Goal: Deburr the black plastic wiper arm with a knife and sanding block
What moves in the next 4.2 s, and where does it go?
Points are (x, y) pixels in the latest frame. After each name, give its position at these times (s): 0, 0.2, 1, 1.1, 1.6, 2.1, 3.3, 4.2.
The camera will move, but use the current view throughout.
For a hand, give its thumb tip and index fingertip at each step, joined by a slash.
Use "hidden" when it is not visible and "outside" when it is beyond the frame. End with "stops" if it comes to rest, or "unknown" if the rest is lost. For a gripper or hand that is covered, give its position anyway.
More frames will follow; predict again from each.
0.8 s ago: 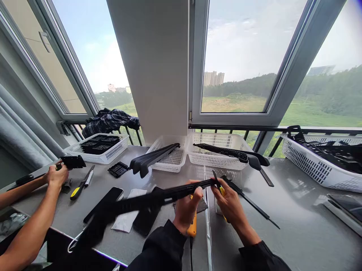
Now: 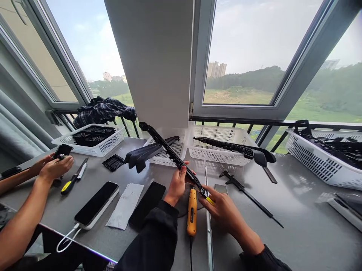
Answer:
long black plastic wiper arm: (176, 160) (176, 160) (190, 158) (189, 158) (192, 158) stops
yellow-handled deburring knife: (210, 200) (209, 204) (210, 206) stops
left hand: (186, 165)/(188, 164) (183, 164)/(187, 161) (188, 166)/(199, 169) (187, 166)/(198, 168) (189, 167)/(201, 170) stops
right hand: (198, 197)/(196, 189) (196, 201)/(198, 205) (196, 201)/(211, 218) (196, 201)/(212, 216) stops

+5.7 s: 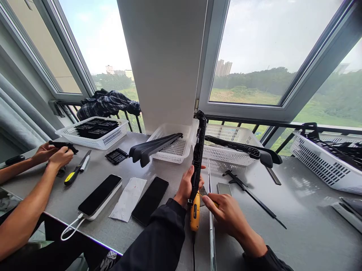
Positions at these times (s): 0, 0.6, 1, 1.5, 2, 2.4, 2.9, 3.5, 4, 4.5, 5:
long black plastic wiper arm: (198, 156) (199, 158) (204, 160) (213, 165) (214, 166) (222, 168) (220, 167) (218, 164) (218, 165) (210, 167) (209, 164)
yellow-handled deburring knife: (214, 202) (213, 200) (216, 198) (224, 191) (224, 192) (229, 191) (225, 193) (226, 191) (228, 191) (226, 192) (219, 194)
left hand: (192, 163)/(206, 168) (191, 163)/(207, 170) (198, 164)/(210, 176) (206, 169)/(217, 184) (206, 170)/(216, 183) (211, 175)/(211, 196) (210, 175)/(215, 192) (208, 172)/(218, 182) (207, 170)/(217, 184) (201, 167)/(215, 175) (203, 173)/(213, 176)
right hand: (200, 196)/(216, 210) (201, 195)/(217, 209) (204, 192)/(219, 208) (214, 185)/(223, 202) (213, 185)/(227, 202) (219, 182)/(231, 200) (215, 185)/(227, 201) (217, 184)/(231, 200) (218, 183)/(231, 199) (216, 184)/(228, 200) (212, 187)/(214, 202)

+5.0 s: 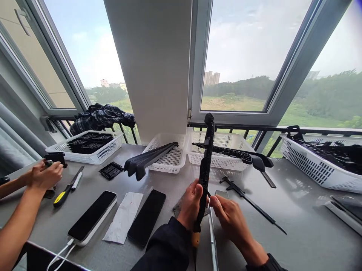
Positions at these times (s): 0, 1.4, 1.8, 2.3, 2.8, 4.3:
long black plastic wiper arm: (205, 173) (199, 170) (204, 172) (200, 172) (210, 182) (207, 195)
yellow-handled deburring knife: (218, 204) (221, 210) (221, 209) (220, 205) (222, 205) (229, 199)
left hand: (200, 184)/(210, 185) (210, 190)/(206, 190) (209, 190)/(211, 192) (201, 185)/(206, 188) (208, 195)/(212, 193) (212, 201)/(208, 177)
right hand: (210, 197)/(214, 213) (216, 193)/(220, 216) (213, 196)/(220, 219) (215, 194)/(218, 215) (213, 196)/(223, 213) (218, 189)/(227, 203)

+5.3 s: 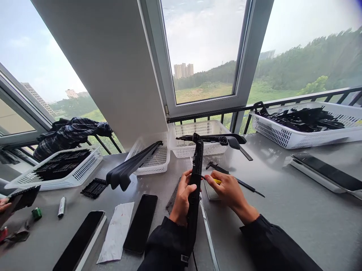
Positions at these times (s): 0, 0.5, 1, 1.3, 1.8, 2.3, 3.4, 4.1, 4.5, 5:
long black plastic wiper arm: (195, 194) (192, 201) (194, 202) (193, 206) (192, 211) (197, 214) (197, 218) (197, 219) (196, 220) (193, 222)
yellow-handled deburring knife: (215, 181) (216, 182) (212, 184) (215, 180) (212, 184) (215, 183) (212, 187) (215, 184) (216, 183) (217, 181)
left hand: (196, 185)/(195, 171) (191, 177)/(188, 173) (194, 179)/(191, 177) unknown
right hand: (204, 174)/(213, 186) (203, 175)/(213, 186) (199, 180)/(210, 189) (204, 176)/(212, 186) (200, 180)/(209, 188) (204, 177)/(211, 187) (200, 182)/(208, 191) (203, 178)/(211, 187) (203, 178)/(211, 187) (206, 176)/(213, 185)

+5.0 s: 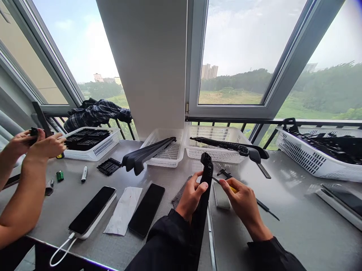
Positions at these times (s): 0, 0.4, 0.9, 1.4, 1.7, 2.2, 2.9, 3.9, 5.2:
left hand: (209, 182)/(209, 175) (201, 173)/(206, 183) (204, 175)/(206, 186) (206, 176)/(202, 188) (206, 176)/(201, 189) (206, 176)/(206, 188) (206, 176)/(206, 189) (208, 183)/(207, 183) (213, 184)/(210, 186)
right hand: (220, 180)/(224, 191) (216, 182)/(221, 194) (213, 184)/(224, 200) (213, 183)/(224, 200) (214, 183)/(224, 200) (214, 183)/(225, 200) (214, 183)/(225, 200) (214, 183)/(224, 198) (215, 183)/(221, 196)

